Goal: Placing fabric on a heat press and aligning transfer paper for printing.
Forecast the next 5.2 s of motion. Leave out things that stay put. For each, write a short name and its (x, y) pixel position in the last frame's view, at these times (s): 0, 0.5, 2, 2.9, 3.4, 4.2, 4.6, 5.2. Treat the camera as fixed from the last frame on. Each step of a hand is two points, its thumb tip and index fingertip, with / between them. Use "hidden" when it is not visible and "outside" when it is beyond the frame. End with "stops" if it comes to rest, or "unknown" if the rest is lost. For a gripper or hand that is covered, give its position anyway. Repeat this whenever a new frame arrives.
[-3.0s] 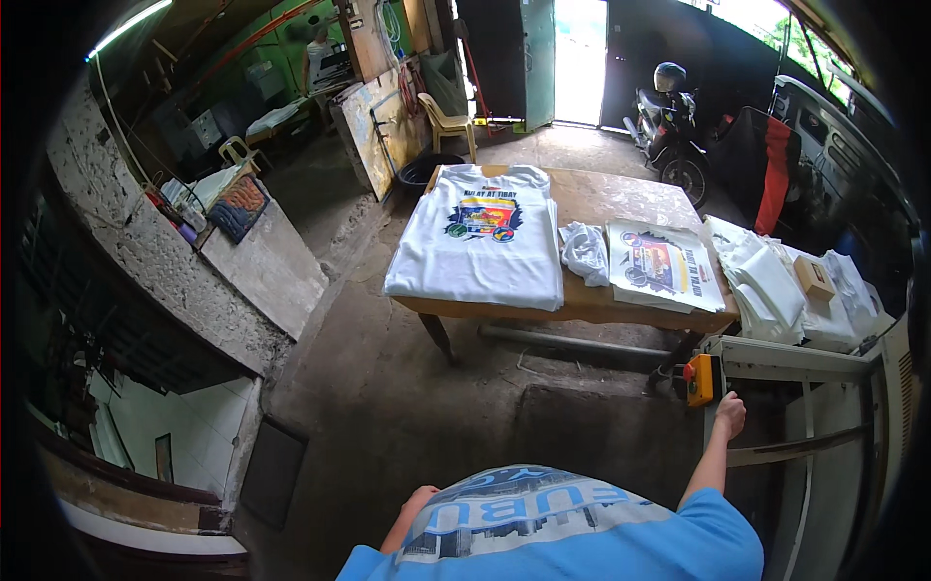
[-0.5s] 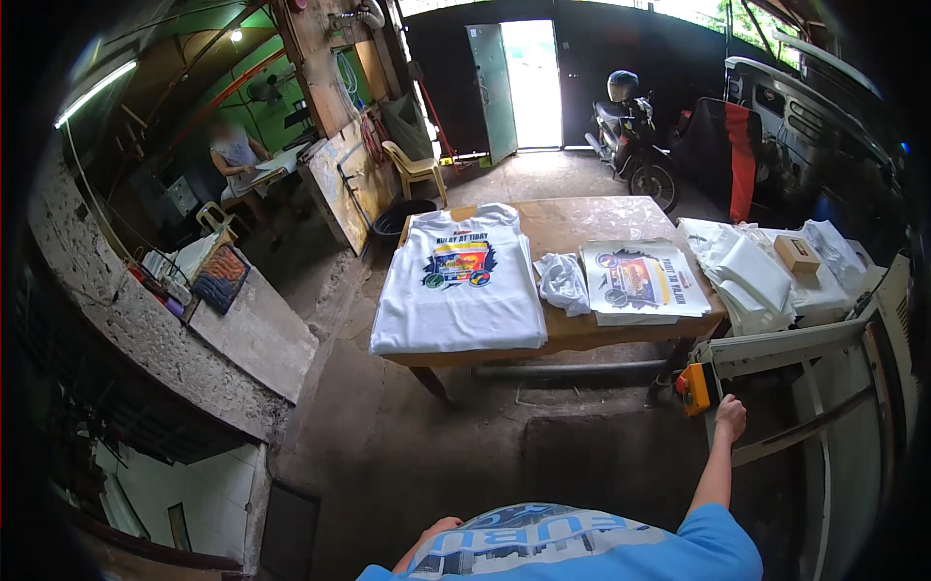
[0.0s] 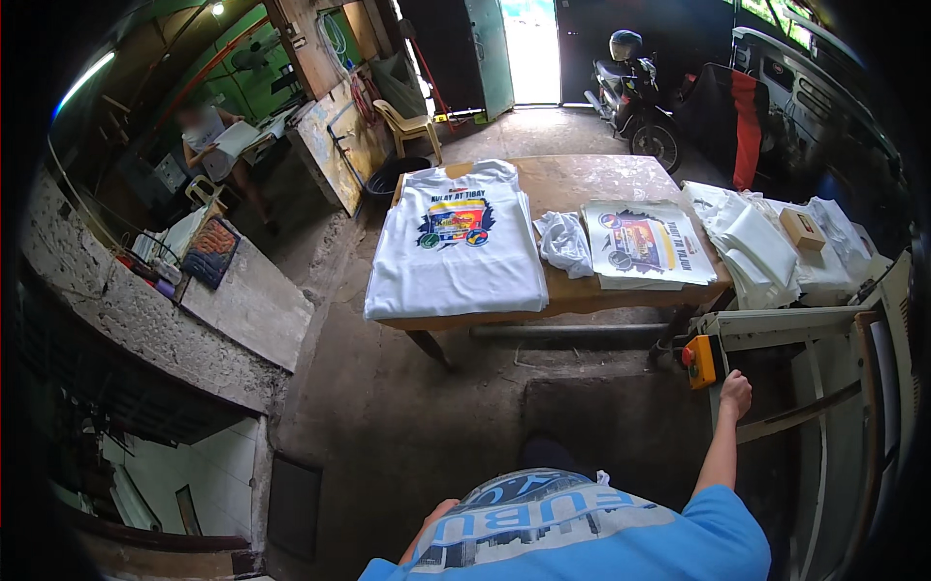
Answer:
white printed shirt panel: hidden (830, 426) (830, 426) (830, 426) (831, 429) (774, 409) stops
right hand: (741, 371)/(735, 386) (743, 379)/(736, 395) (498, 464)/(499, 462) (720, 560)/(725, 556) outside (782, 563)/(783, 569) outside (751, 574)/(747, 580)

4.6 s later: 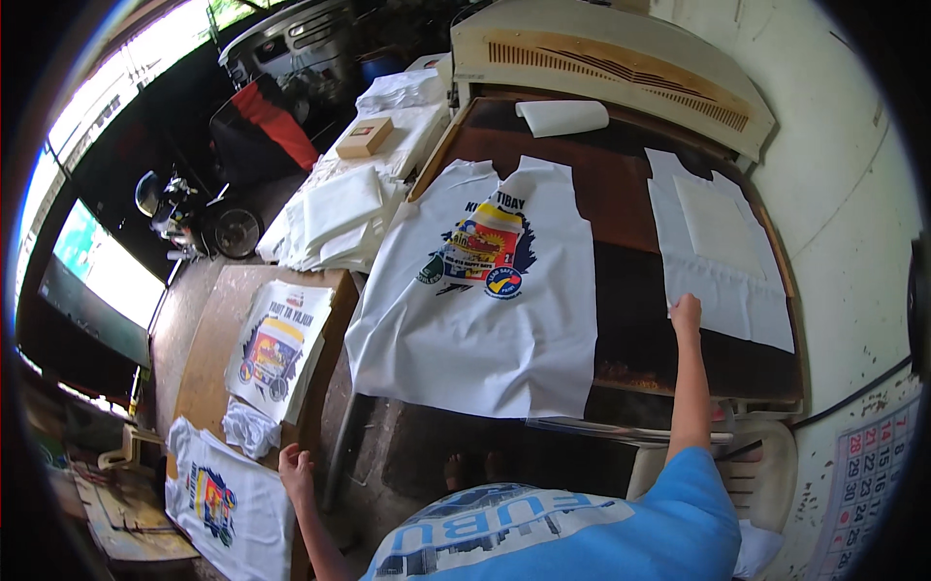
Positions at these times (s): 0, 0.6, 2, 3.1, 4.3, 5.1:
white printed shirt panel: (720, 276) (686, 317) (661, 370) stops
curled transfer paper sheet: (561, 118) (561, 118) (561, 118) (561, 118) (450, 404) (664, 548)
left hand: (302, 451)/(296, 446) (316, 410)/(312, 403) (327, 277)/(328, 273) (362, 290)/(364, 276) (308, 408)/(313, 402) (463, 562)/(472, 561)
right hand: (676, 305)/(679, 306) (644, 369)/(649, 371) (439, 187)/(444, 179) (514, 114)/(529, 102) (491, 464)/(491, 445) outside

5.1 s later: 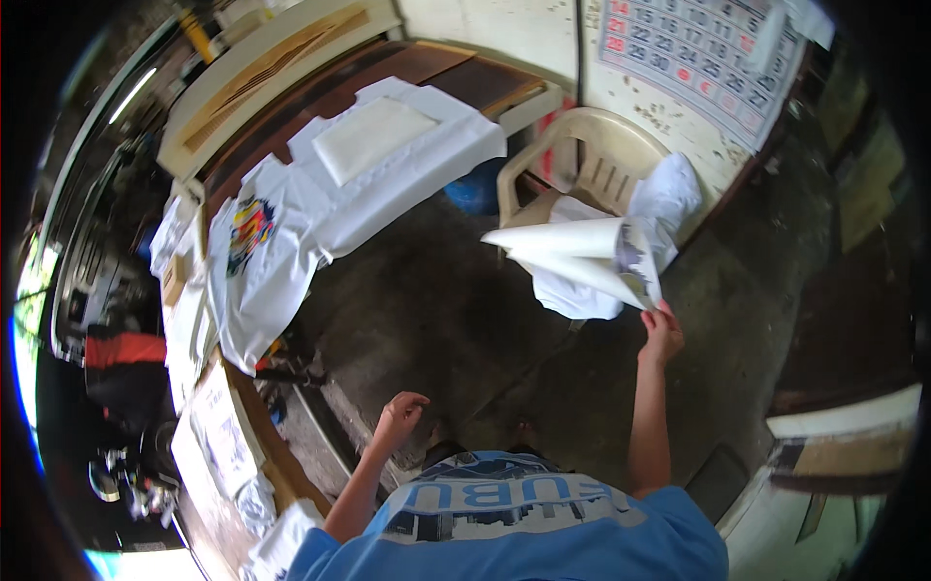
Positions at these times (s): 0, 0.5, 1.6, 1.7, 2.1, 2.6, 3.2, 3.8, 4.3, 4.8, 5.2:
curled transfer paper sheet: (582, 256) (596, 179) hidden hidden hidden hidden hidden hidden hidden hidden hidden
flat transfer paper sheet: (374, 138) (374, 138) (374, 132) (372, 132) (360, 160) (215, 201) (185, 318) (179, 306) (195, 320) stops
left hand: (418, 409)/(424, 401) (408, 395)/(412, 385) (349, 187)/(351, 187) (365, 187)/(364, 186) (377, 201)/(372, 198) (240, 412)/(236, 411) (281, 500)/(291, 523) (298, 504)/(309, 531) (300, 506)/(311, 534) (295, 508)/(305, 531) (275, 461)/(274, 461)
right hand: (657, 309)/(659, 301) (639, 218)/(650, 210) (527, 248)/(523, 250) (509, 212)/(504, 217) (395, 151)/(399, 161) (196, 202)/(199, 206) (137, 301)/(139, 301) (199, 317)/(202, 317) (208, 335)/(211, 338) (224, 411)/(229, 413) (367, 370)/(372, 370)

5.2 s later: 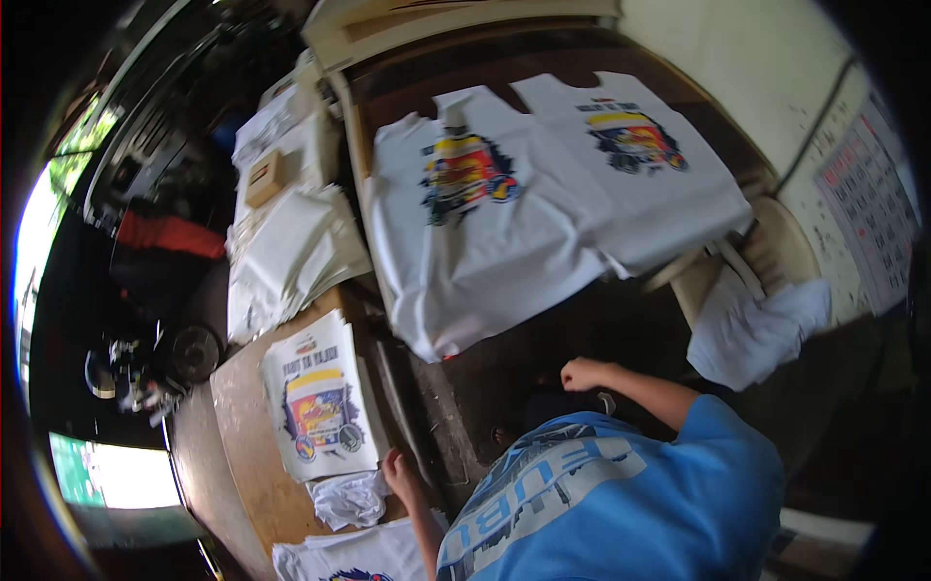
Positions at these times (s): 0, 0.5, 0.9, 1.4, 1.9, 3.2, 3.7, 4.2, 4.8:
white printed shirt panel: (473, 218) (473, 218) (473, 218) (473, 218) (473, 218) (541, 312) (623, 430) (553, 570) outside
white printed shirt panel: (640, 167) (640, 167) (621, 170) (641, 147) (507, 110) (547, 304) (628, 436) (548, 580) outside
left hand: (399, 458)/(393, 455) (602, 291)/(602, 289) (605, 274)/(611, 280) (550, 190)/(558, 193) (336, 232)/(341, 232) (434, 479)/(439, 467) outside outside unknown
right hand: (565, 387)/(565, 386) (721, 257)/(708, 258) (732, 227)/(727, 227) (740, 134)/(734, 136) (667, 138)/(661, 142) (729, 180)/(725, 178) (673, 218)/(673, 217) (638, 331)/(616, 332) outside

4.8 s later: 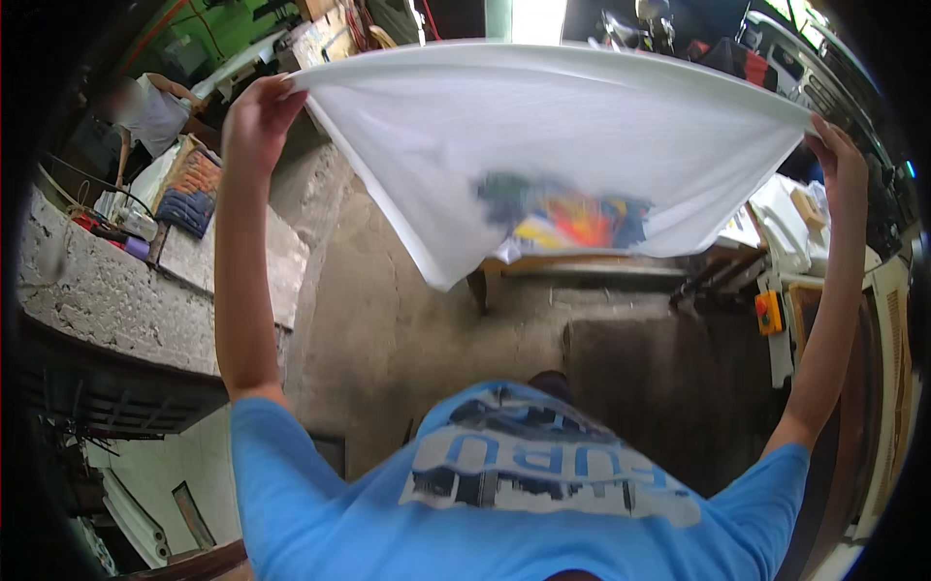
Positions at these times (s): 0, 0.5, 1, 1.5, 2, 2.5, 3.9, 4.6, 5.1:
white printed shirt panel: (545, 167) (541, 117) (536, 30) (548, 114) (539, 175) hidden hidden hidden hidden
white printed shirt panel: (545, 157) (538, 116) (515, 44) (533, 136) (535, 182) (531, 186) hidden hidden hidden
left hand: (268, 81)/(279, 82) outside outside (403, 160)/(410, 161) (431, 264)/(435, 270) (468, 313)/(465, 319) outside outside outside

